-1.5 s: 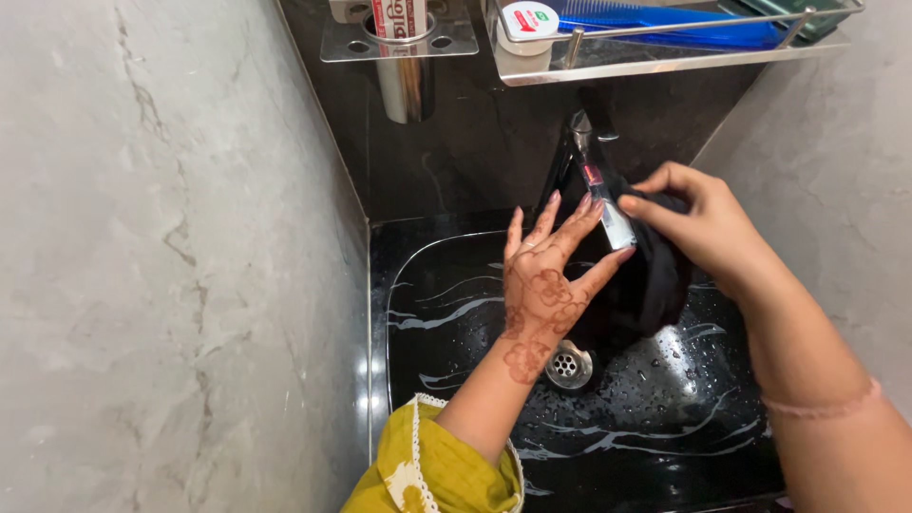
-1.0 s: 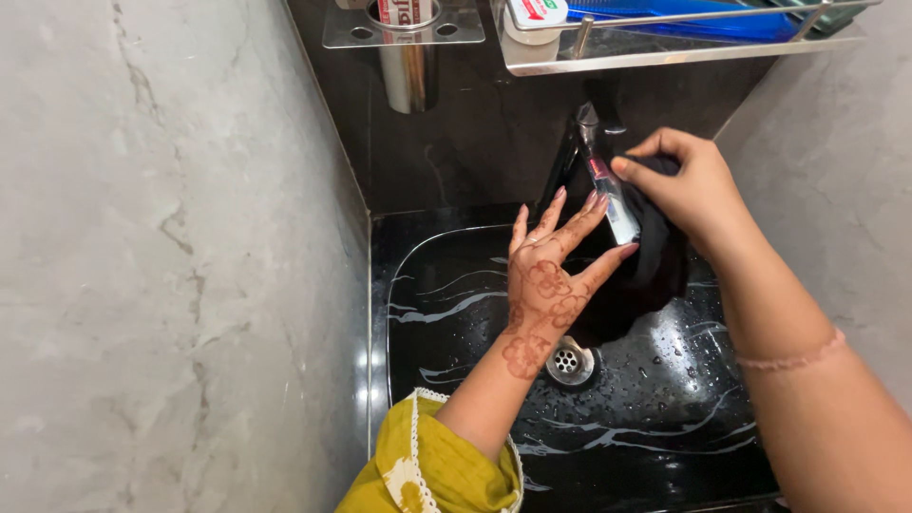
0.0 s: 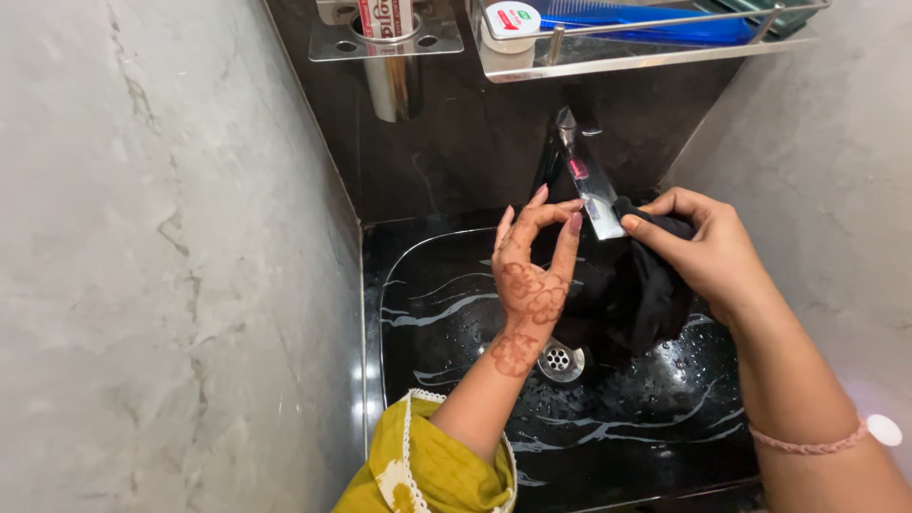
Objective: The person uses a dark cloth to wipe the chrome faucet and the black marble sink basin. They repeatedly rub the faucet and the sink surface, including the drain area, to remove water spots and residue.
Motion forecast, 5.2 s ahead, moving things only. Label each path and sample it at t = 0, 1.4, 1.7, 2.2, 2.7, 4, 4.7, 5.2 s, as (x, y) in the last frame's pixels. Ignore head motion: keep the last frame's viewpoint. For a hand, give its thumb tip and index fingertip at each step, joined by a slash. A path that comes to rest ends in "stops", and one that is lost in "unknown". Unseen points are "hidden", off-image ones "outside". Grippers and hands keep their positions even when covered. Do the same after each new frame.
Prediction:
black cloth: (648, 285) (646, 286) (645, 287) (645, 287) (644, 288) (629, 233) (634, 261) (633, 247)
left hand: (582, 220)/(574, 215) (561, 222)/(572, 228) (564, 218)/(579, 228) (558, 228)/(573, 230) (565, 226)/(580, 232) (542, 198)/(546, 233) (564, 214)/(550, 247) (569, 212)/(556, 241)
right hand: (629, 225)/(637, 225) (637, 225)/(645, 226) (637, 224)/(643, 226) (637, 224)/(646, 227) (637, 224)/(646, 226) (589, 153)/(612, 144) (605, 201)/(624, 187) (591, 176)/(613, 166)

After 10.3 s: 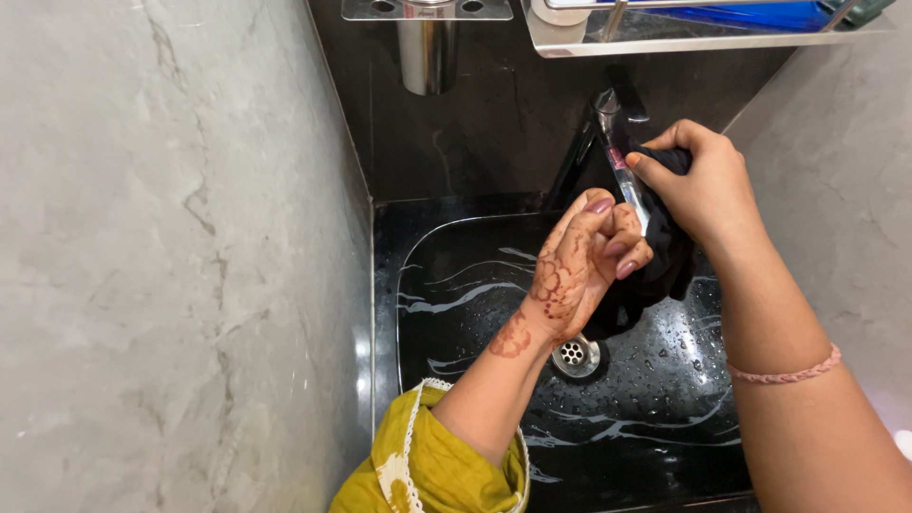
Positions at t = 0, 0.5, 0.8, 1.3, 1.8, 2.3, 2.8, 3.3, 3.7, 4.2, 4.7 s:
left hand: (608, 199)/(603, 220) (608, 196)/(604, 221) (611, 206)/(602, 221) (627, 227)/(598, 207) (564, 271)/(573, 239) (555, 268)/(564, 234) (630, 240)/(589, 221) (627, 233)/(593, 215) (619, 227)/(595, 202) (593, 197)/(586, 192) (594, 200)/(587, 179)

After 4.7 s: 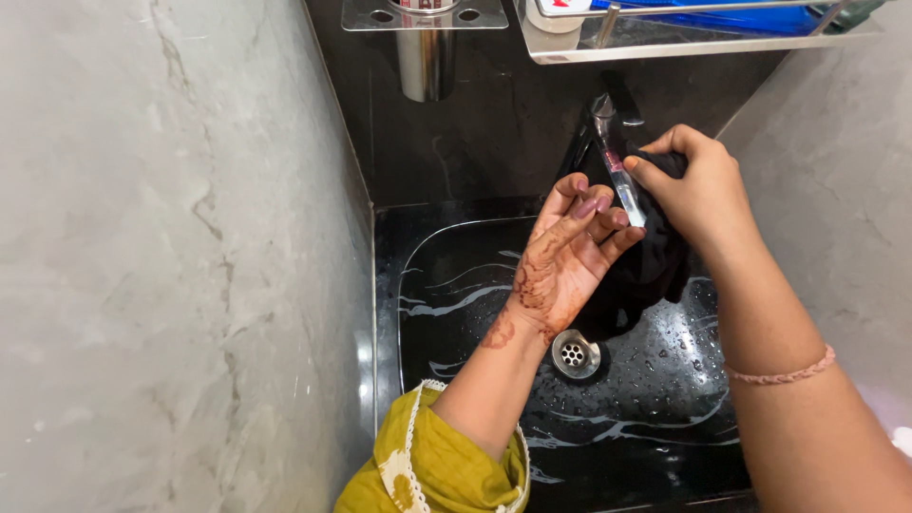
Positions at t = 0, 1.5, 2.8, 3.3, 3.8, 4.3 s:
black cloth: (654, 251) (653, 265) (650, 238) (669, 273) (673, 277) (637, 217)
left hand: (591, 205)/(584, 184) (589, 200)/(600, 178) (649, 233)/(596, 172) (664, 269)/(606, 165) (664, 276)/(601, 165) (650, 245)/(598, 169)
right hand: (631, 166)/(652, 162) (644, 208)/(643, 188) (617, 152)/(620, 145) (654, 209)/(650, 196) (647, 211)/(649, 198) (601, 126)/(622, 111)

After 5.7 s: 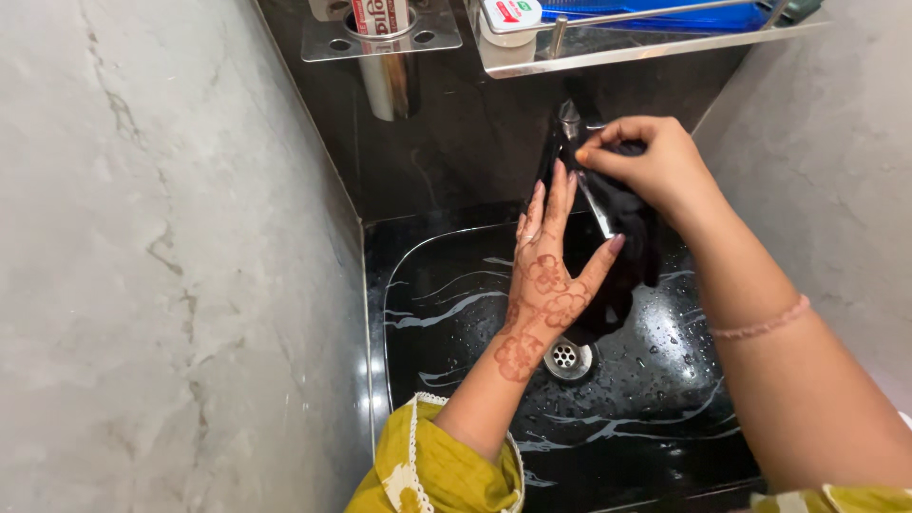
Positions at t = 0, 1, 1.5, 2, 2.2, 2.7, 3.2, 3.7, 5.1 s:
black cloth: (627, 232) (640, 277) (625, 234) (628, 257) (638, 274) (630, 253) (609, 230) (615, 272) (618, 266)
left hand: (621, 246)/(554, 164) (625, 241)/(566, 159) (610, 248)/(588, 175) (609, 248)/(550, 157) (616, 248)/(543, 158) (602, 255)/(548, 163) (601, 254)/(549, 165) (575, 282)/(564, 173) (563, 259)/(590, 176)
right hand: (587, 159)/(593, 152) (633, 207)/(637, 208) (593, 142)/(607, 137) (603, 174)/(613, 172) (619, 205)/(625, 204) (594, 174)/(615, 167) (574, 137)/(602, 108) (605, 215)/(626, 195) (603, 199)/(615, 183)

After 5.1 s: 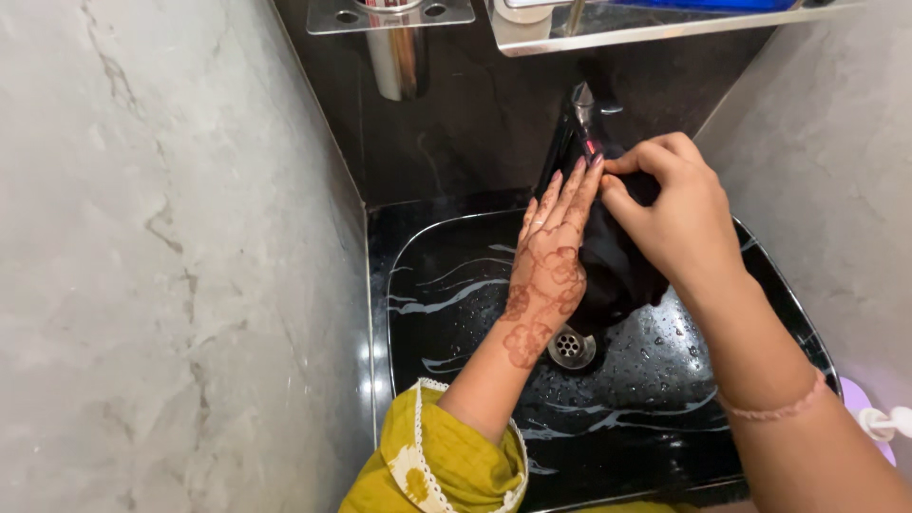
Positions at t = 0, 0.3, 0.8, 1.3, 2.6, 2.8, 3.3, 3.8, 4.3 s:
black cloth: (621, 254) (625, 280) (624, 248) (623, 257) (633, 274) (638, 254) (636, 236) (634, 273) (634, 250)
left hand: (566, 247)/(594, 162) (600, 223)/(602, 164) (559, 232)/(577, 154) (591, 234)/(585, 156) (619, 226)/(585, 161) (617, 226)/(587, 161) (622, 231)/(590, 167) stops
right hand: (608, 185)/(621, 169) (614, 217)/(624, 199) (600, 157)/(612, 142) (614, 195)/(629, 182) (646, 208)/(647, 205) (638, 172)/(636, 169) (613, 145)/(618, 137) (648, 192)/(635, 198) (612, 148)/(609, 168)

